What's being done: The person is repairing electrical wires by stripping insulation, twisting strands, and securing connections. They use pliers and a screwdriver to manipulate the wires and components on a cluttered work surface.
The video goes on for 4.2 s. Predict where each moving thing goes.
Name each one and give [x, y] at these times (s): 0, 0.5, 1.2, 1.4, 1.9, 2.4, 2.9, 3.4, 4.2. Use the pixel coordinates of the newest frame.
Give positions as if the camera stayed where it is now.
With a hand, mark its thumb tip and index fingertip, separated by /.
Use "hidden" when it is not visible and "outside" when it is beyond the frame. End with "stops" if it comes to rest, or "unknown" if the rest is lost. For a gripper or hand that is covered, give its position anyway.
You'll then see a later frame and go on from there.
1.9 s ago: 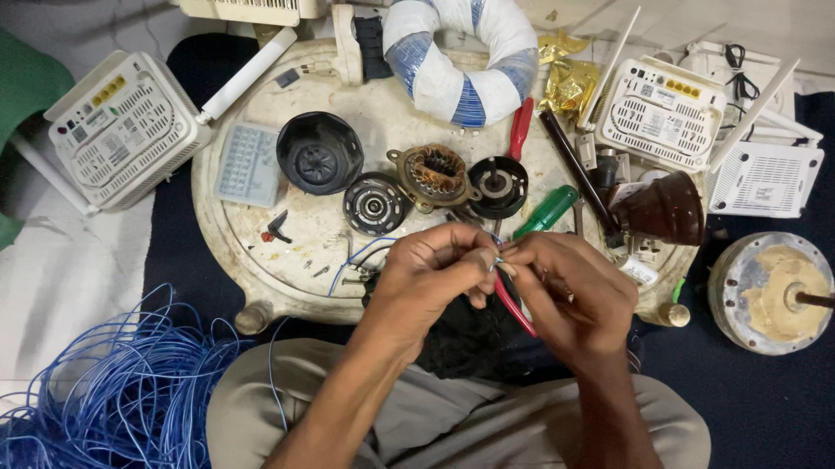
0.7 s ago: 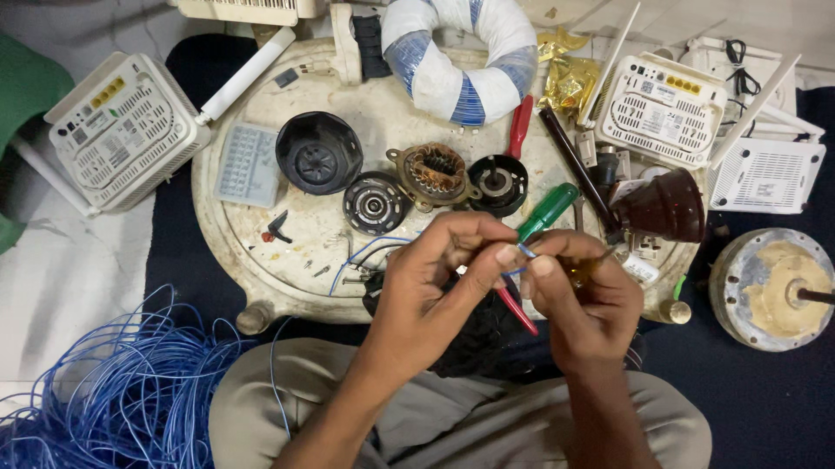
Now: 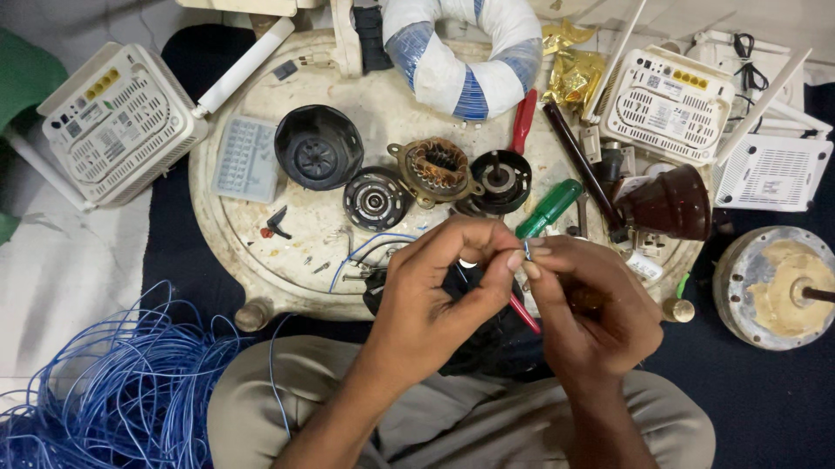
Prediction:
right hand: [536, 261]/[551, 250] [527, 263]/[542, 251] [522, 258]/[537, 251] [526, 261]/[544, 255] [526, 259]/[548, 253] [517, 256]/[538, 252] [519, 251]/[532, 242] [522, 268]/[508, 258] [536, 261]/[521, 261]

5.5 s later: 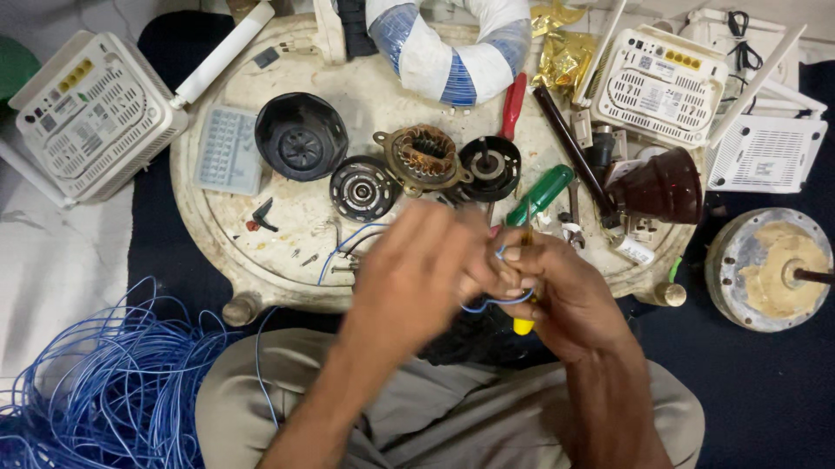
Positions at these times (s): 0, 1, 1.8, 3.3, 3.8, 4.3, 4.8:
short blue wire piece: [500, 280] [486, 268] [508, 223] [498, 257] [498, 251] [493, 232] [488, 246]
yellow-handled screwdriver: [524, 280] [538, 259] [563, 257] hidden [539, 248] hidden hidden
left hand: [493, 262]/[477, 223] [477, 238]/[480, 218] [483, 238]/[480, 210] [476, 242]/[480, 217] [490, 237]/[477, 220] [480, 222]/[486, 215] [482, 244]/[469, 218]
right hand: [515, 251]/[509, 265] [495, 245]/[486, 238] [524, 240]/[520, 228] [517, 237]/[512, 232] [502, 224]/[500, 218] [511, 233]/[506, 224] [500, 242]/[509, 232]

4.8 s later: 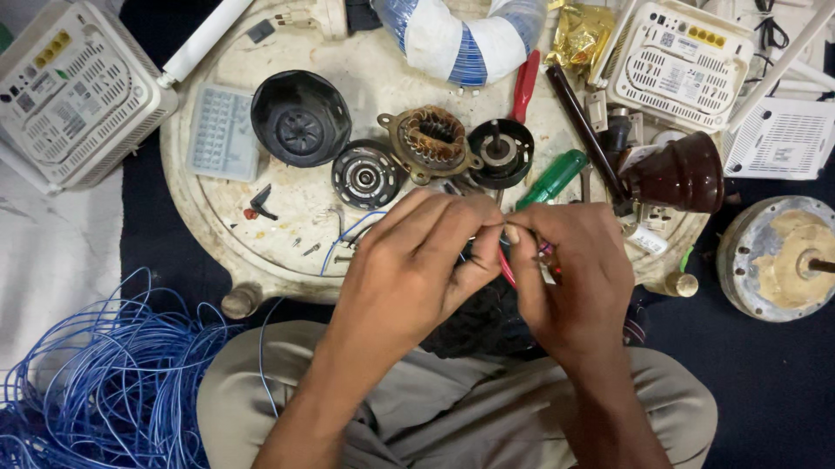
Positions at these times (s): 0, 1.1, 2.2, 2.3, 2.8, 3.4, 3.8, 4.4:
short blue wire piece: [505, 240] [524, 229] [510, 232] [515, 234] [534, 225] [529, 206] [521, 200] [521, 213]
yellow-handled screwdriver: hidden hidden hidden hidden hidden [584, 231] [519, 299] [517, 289]
left hand: [499, 239]/[488, 211] [508, 242]/[508, 213] [506, 239]/[492, 214] [507, 250]/[498, 216] [520, 242]/[517, 211] [490, 214]/[497, 194] [481, 208]/[486, 192] [487, 221]/[491, 209]
right hand: [515, 234]/[527, 224] [538, 233]/[547, 222] [527, 231]/[534, 218] [532, 229]/[538, 220] [551, 234]/[551, 215] [559, 219]/[546, 199] [537, 264]/[483, 290] [526, 256]/[488, 235]

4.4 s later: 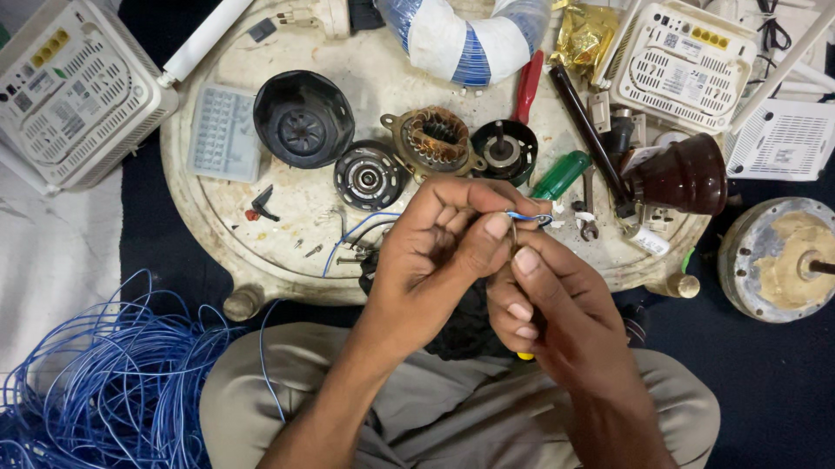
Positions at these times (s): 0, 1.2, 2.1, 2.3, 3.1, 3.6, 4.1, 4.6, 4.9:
short blue wire piece: [527, 218] [531, 224] [529, 239] [530, 239] [521, 235] [531, 245] [533, 248] [519, 237] [523, 239]
yellow-handled screwdriver: [521, 293] [529, 306] [536, 321] [541, 320] [534, 318] [543, 321] [542, 315] [555, 277] [565, 274]
left hand: [492, 225]/[496, 213] [496, 227]/[500, 220] [513, 261]/[500, 240] [515, 263]/[500, 246] [497, 252]/[491, 235] [512, 261]/[503, 244] [513, 261]/[503, 248] [491, 244]/[498, 218] [499, 241]/[502, 220]
right hand: [530, 260]/[491, 238] [544, 261]/[504, 280] [551, 269]/[531, 295] [555, 267]/[530, 290] [544, 265]/[509, 287] [559, 277]/[520, 292] [553, 266]/[518, 286] [520, 272]/[549, 241] [529, 258]/[539, 240]

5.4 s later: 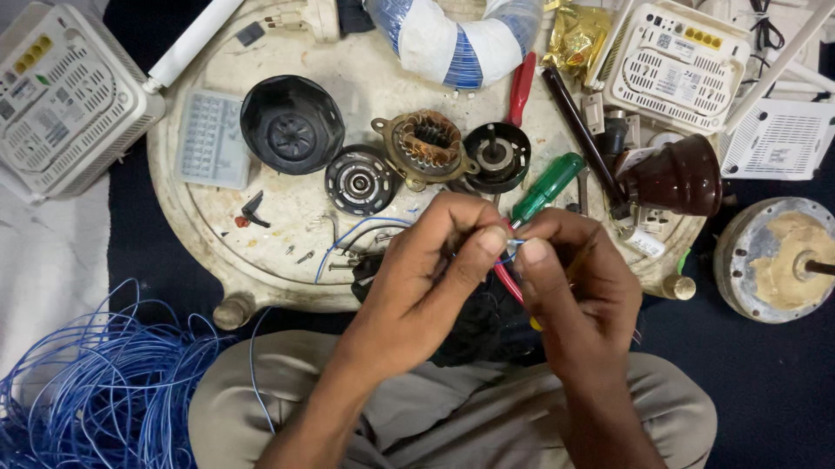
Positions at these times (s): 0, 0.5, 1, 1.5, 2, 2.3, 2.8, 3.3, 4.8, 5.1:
short blue wire piece: [515, 244] [531, 224] [518, 233] [519, 223] [517, 222] [515, 226] [514, 230] [517, 232] [529, 229] [520, 229]
yellow-handled screwdriver: [569, 274] [583, 268] [582, 270] [575, 263] [579, 264] [575, 272] [580, 269] [587, 262] [582, 273] [592, 274]
left hand: [496, 240]/[495, 235] [501, 244]/[504, 213] [504, 247]/[498, 217] [501, 244]/[497, 216] [497, 232]/[493, 202] [494, 239]/[495, 209] [498, 239]/[496, 215] [497, 240]/[505, 219] [496, 240]/[499, 211] [503, 231]/[501, 202]

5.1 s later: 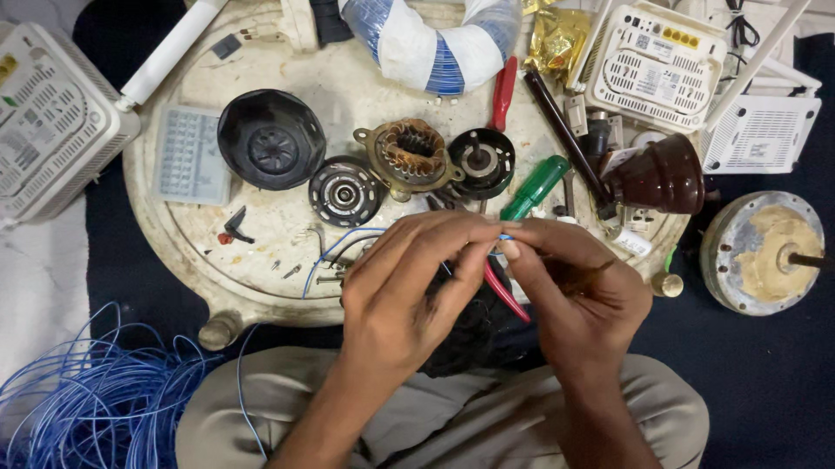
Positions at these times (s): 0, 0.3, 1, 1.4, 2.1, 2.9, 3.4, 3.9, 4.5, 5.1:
short blue wire piece: [506, 237] [511, 238] [496, 232] [510, 236] [492, 235] [501, 246] [487, 242] [485, 245] [507, 232] [494, 244]
yellow-handled screwdriver: [581, 279] hidden hidden hidden [553, 299] [570, 290] [556, 294] [542, 299] [572, 298] [554, 301]
left hand: [489, 241]/[485, 214] [489, 251]/[490, 226] [492, 251]/[478, 226] [490, 249]/[494, 230] [487, 251]/[474, 215] [487, 242]/[496, 233] [485, 263]/[466, 232] [480, 253]/[480, 248] [480, 239]/[488, 212] [488, 260]/[481, 227]
right hand: [514, 251]/[523, 228] [517, 247]/[530, 233] [504, 239]/[522, 221] [524, 240]/[531, 230] [499, 237]/[514, 223] [518, 245]/[524, 232] [499, 244]/[514, 236] [499, 253]/[507, 237] [527, 241]/[540, 228] [506, 245]/[524, 237]

